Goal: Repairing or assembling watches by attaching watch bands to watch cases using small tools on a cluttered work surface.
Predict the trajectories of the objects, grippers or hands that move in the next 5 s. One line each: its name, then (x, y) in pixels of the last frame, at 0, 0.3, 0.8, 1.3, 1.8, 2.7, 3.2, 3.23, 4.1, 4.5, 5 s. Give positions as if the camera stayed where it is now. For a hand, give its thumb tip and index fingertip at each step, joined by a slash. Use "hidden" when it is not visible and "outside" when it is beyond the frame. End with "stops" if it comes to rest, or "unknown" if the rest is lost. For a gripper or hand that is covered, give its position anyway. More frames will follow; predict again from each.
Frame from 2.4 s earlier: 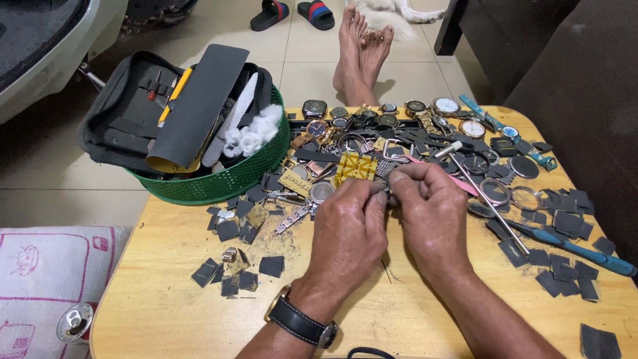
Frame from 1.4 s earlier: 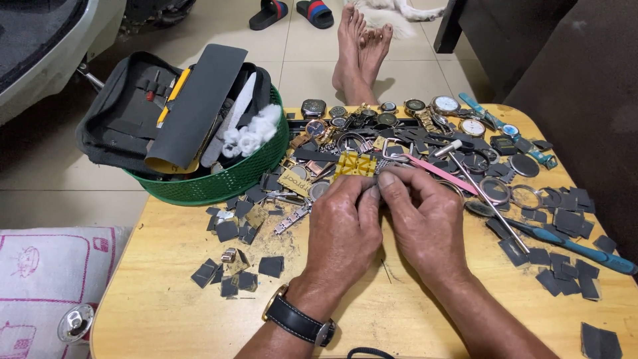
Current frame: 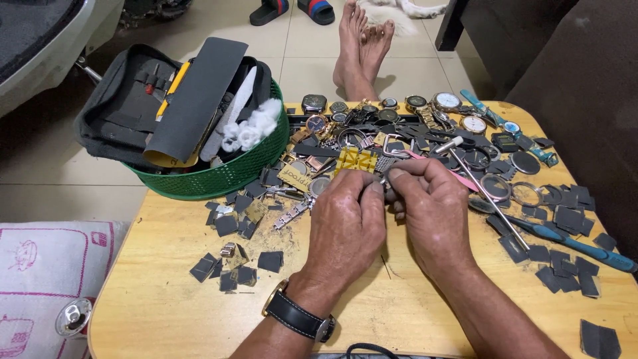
left hand: (368, 187)/(383, 190) (371, 184)/(385, 190) (376, 193)/(389, 189) (376, 188)/(386, 190) (377, 190)/(387, 191) (382, 195)/(387, 193) (386, 193)/(389, 195) (384, 193)/(388, 194) (382, 191)/(392, 192) stops

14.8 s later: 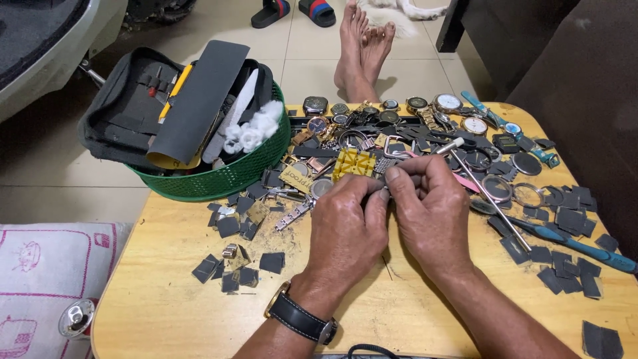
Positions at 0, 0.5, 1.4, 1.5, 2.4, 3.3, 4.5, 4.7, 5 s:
right hand: (394, 170)/(398, 168) (394, 168)/(397, 168) (397, 168)/(398, 169) (398, 168)/(398, 170) (400, 165)/(400, 166) (391, 173)/(391, 175) (388, 173)/(386, 179) (390, 174)/(385, 179) (394, 175)/(395, 168)

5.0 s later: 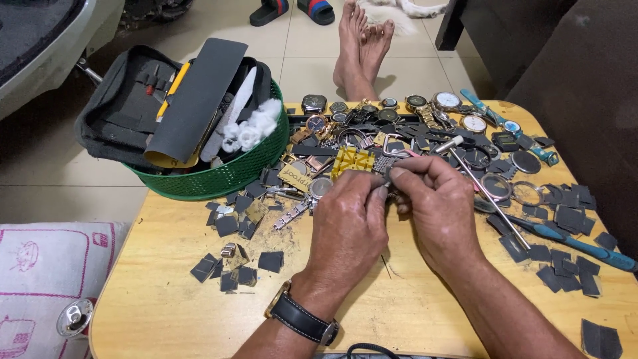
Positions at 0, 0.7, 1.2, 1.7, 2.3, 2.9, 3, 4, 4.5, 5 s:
right hand: (394, 172)/(396, 166) (391, 173)/(389, 161) (388, 177)/(381, 164) (395, 179)/(385, 166) (395, 176)/(383, 160) (393, 179)/(379, 168) (397, 175)/(383, 165) (392, 183)/(381, 166) (396, 180)/(407, 160) (395, 173)/(388, 159)

